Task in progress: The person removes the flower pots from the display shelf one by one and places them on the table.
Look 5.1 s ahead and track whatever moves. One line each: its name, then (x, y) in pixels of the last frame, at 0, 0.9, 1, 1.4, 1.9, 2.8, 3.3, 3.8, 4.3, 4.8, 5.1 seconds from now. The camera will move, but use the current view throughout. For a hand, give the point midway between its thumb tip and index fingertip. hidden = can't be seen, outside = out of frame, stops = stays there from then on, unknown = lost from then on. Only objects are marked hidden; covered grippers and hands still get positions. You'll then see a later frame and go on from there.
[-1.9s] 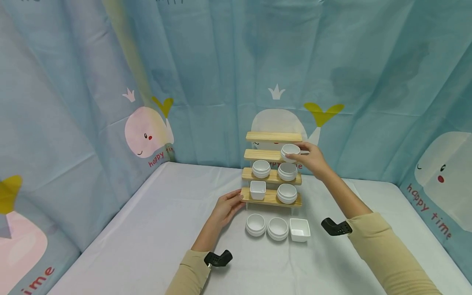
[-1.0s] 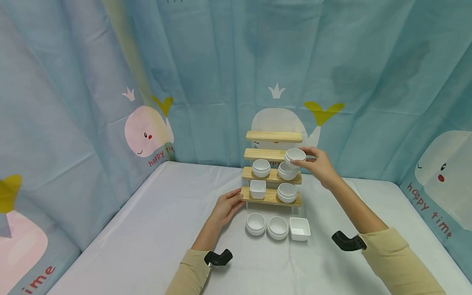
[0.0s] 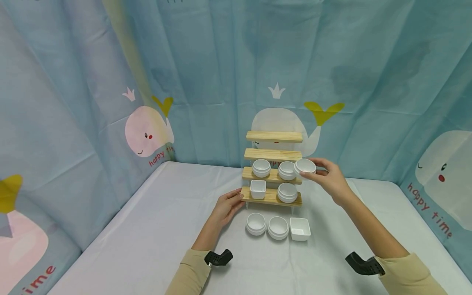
round white flower pot: (305, 168) (312, 182) (313, 184) (318, 191) (323, 201) (326, 217) (326, 225) (323, 230) stops
right hand: (300, 166) (309, 181) (311, 183) (315, 190) (321, 201) (322, 218) (322, 225) (320, 230) stops

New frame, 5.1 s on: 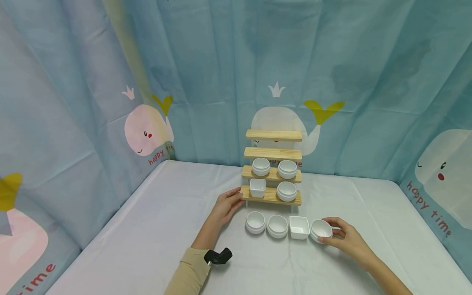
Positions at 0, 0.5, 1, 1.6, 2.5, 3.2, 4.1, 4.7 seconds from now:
right hand: (317, 231) (318, 230) (322, 227) (327, 220) (325, 207) (316, 196) (303, 185) (294, 182)

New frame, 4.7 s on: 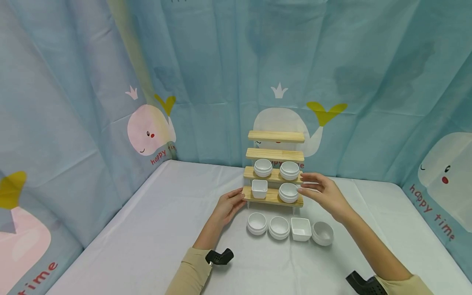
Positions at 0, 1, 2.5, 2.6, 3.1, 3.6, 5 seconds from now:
right hand: (296, 183) (273, 177) (261, 170) (260, 170) (257, 167) (257, 165) (252, 166)

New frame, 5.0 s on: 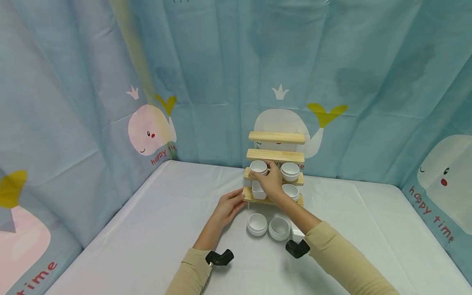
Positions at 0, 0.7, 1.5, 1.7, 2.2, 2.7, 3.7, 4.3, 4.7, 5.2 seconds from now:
round white flower pot: (258, 169) (258, 172) (260, 181) (261, 184) (264, 192) (265, 200) (263, 220) (260, 230) (259, 236) (257, 242)
right hand: (252, 167) (252, 170) (257, 179) (258, 182) (259, 190) (260, 198) (258, 219) (254, 231) (253, 236) (251, 243)

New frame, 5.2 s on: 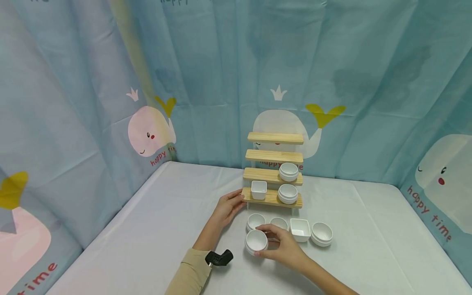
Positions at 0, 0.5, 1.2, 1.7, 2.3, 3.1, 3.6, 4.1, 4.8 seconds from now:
right hand: (250, 243) (250, 248) (249, 249) (249, 249) (256, 242) (270, 221) (279, 209) (283, 199) (289, 185)

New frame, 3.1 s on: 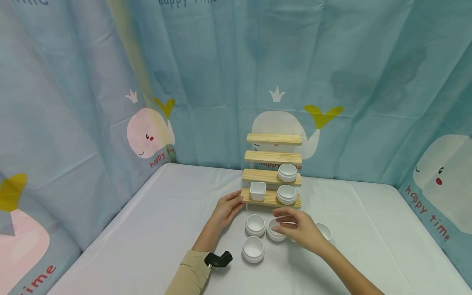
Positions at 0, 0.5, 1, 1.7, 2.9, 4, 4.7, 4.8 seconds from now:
right hand: (269, 222) (278, 210) (281, 200) (288, 186) (290, 170) (284, 171) stops

